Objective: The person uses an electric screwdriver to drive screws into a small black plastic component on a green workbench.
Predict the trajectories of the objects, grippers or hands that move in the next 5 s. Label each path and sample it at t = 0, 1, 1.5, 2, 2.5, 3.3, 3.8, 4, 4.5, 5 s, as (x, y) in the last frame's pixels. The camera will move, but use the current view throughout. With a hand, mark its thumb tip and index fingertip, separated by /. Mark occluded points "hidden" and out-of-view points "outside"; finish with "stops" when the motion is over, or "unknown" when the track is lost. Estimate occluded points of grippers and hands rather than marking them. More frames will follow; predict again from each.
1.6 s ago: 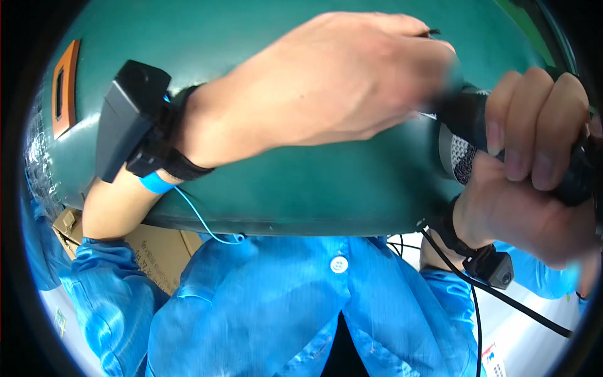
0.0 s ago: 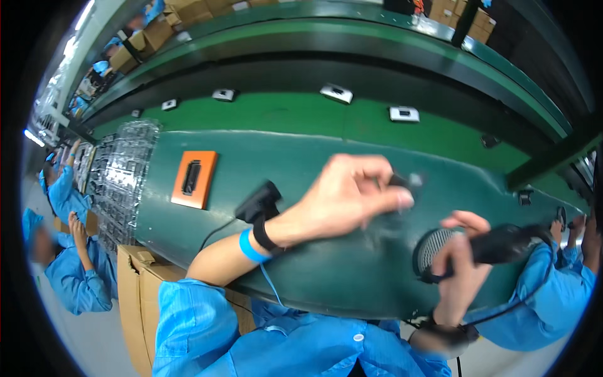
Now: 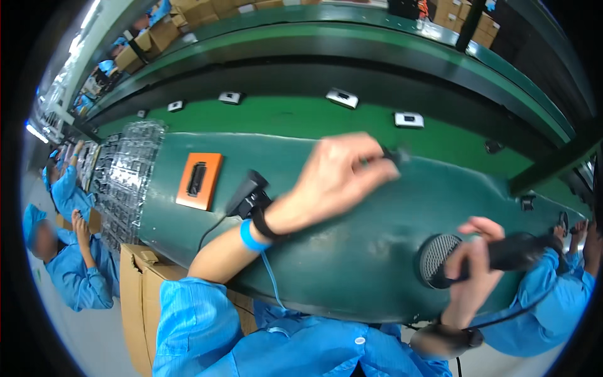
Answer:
black electric screwdriver: (499, 255) (511, 250) (475, 254) (471, 253) (471, 247) (453, 241) (454, 245) (489, 258) (472, 257) (468, 250)
small black plastic component: (390, 157) (302, 103) hidden hidden hidden hidden hidden hidden hidden hidden
small black plastic component: (342, 98) (367, 146) (402, 251) (405, 251) (405, 248) (399, 243) (401, 246) (407, 249) (408, 250) (403, 248)
left hand: (391, 168)/(373, 168) (359, 150)/(368, 141) (374, 278)/(390, 262) (378, 276)/(394, 260) (384, 273)/(394, 263) (388, 275)/(393, 267) (392, 278)/(392, 270) (388, 275)/(395, 267) (385, 272)/(395, 260) (381, 270)/(394, 259)
right hand: (475, 239)/(478, 218) (544, 231)/(534, 236) (516, 244)/(505, 246) (513, 239)/(498, 245) (522, 220)/(504, 233) (497, 220)/(475, 228) (500, 231)/(475, 235) (537, 238)/(514, 241) (520, 245)/(496, 242) (519, 236)/(490, 232)

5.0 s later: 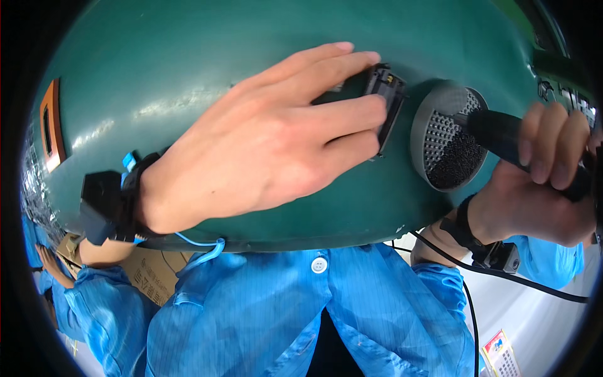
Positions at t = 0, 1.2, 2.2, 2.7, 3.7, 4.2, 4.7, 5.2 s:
black electric screwdriver: (523, 146) (490, 182) (482, 187) (477, 174) (522, 153) (516, 142) (483, 122) (455, 122)
small black plastic component: (384, 107) (403, 66) (406, 65) (402, 60) (378, 82) (391, 80) (400, 81) (386, 82)
left hand: (332, 147)/(356, 124) (344, 141)/(357, 116) (363, 136)/(365, 125) (355, 133)/(361, 121) (328, 136)/(363, 102) (358, 108)/(365, 85) (365, 111)/(364, 87) (342, 118)/(344, 89)

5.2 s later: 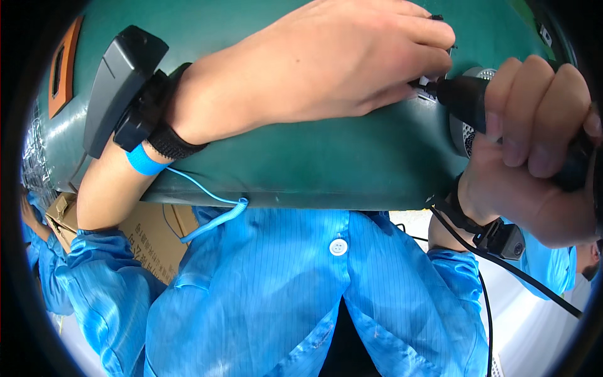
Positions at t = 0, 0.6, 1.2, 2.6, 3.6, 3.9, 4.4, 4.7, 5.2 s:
black electric screwdriver: (514, 123) (554, 158) (549, 159) (543, 93) (589, 192) (587, 214) (579, 202) (587, 258) (552, 169)
small black plastic component: hidden hidden hidden hidden hidden hidden hidden (422, 8) (419, 90)
left hand: (411, 95)/(420, 69) (383, 107)/(409, 89) (393, 115)/(426, 94) (401, 116)/(418, 100) unknown

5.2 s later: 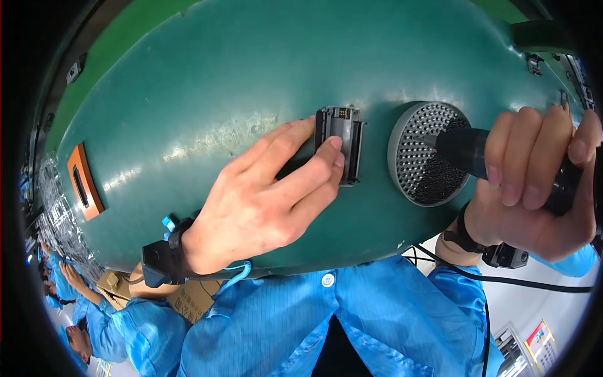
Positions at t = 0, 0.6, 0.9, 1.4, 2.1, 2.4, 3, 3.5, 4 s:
black electric screwdriver: (504, 160) (492, 153) (488, 151) (522, 126) (474, 120) (473, 120) (455, 113) (515, 151) (510, 151)
small black plastic component: (340, 145) (348, 139) (352, 139) (350, 129) (356, 129) (355, 129) (360, 130) (360, 146) (365, 144)
left hand: (313, 185)/(330, 160) (319, 183)/(335, 158) (324, 182)/(340, 158) (331, 182)/(339, 164) (344, 189)/(340, 177) (343, 189)/(339, 177) (336, 188)/(345, 173) (331, 181)/(341, 167) (333, 181)/(339, 168)
right hand: (590, 165)/(577, 151) (585, 163)/(562, 148) (588, 151)/(560, 138) unknown

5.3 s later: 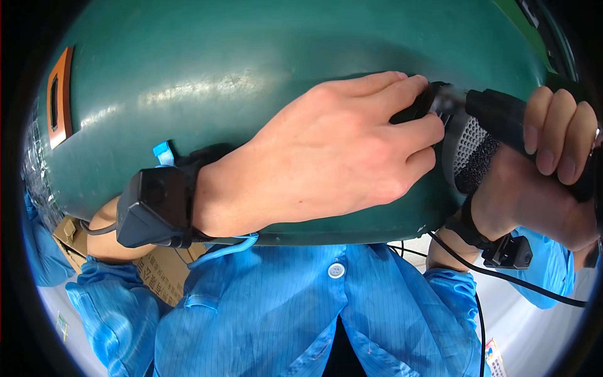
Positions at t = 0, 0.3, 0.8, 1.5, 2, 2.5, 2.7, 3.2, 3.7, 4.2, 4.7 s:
black electric screwdriver: (528, 130) (528, 129) (524, 128) (561, 190) (544, 174) (542, 166) (543, 154) (536, 161) (527, 162) (519, 165) (554, 188)
small black plastic component: (433, 106) (436, 105) (438, 105) (415, 109) (413, 96) (417, 92) (416, 89) (433, 85) (435, 86) (435, 86) (427, 85)
left hand: (393, 158)/(394, 146) (395, 156)/(395, 146) (395, 160)/(395, 148) (367, 151)/(396, 126) (382, 145)/(410, 111) (394, 122)/(408, 100) (402, 125)/(415, 103) (394, 107)/(397, 95) (407, 116)/(412, 104) (411, 119)/(418, 105) (400, 107)/(409, 93)

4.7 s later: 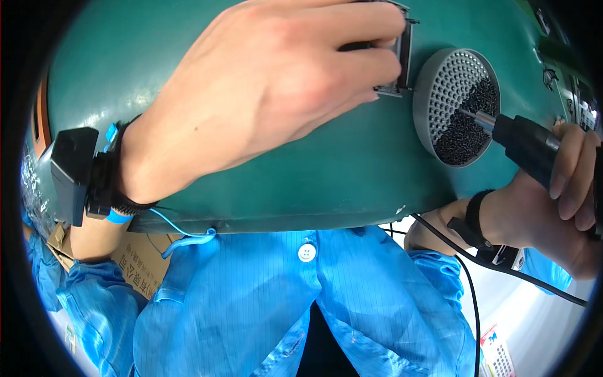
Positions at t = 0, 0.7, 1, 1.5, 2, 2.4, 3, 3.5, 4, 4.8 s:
black electric screwdriver: (551, 165) (541, 157) (534, 142) (523, 110) (505, 95) (485, 91) (566, 173) (559, 172) (546, 144) (538, 186)
small black plastic component: (396, 49) (404, 51) (397, 46) (403, 42) (402, 64) (398, 68) (375, 44) hidden hidden hidden
left hand: (364, 73)/(372, 56) (385, 72)/(399, 55) (367, 61)/(387, 49) (360, 72)/(359, 58) (360, 70)/(364, 54) (354, 76)/(355, 63) (345, 85)/(356, 60) unknown

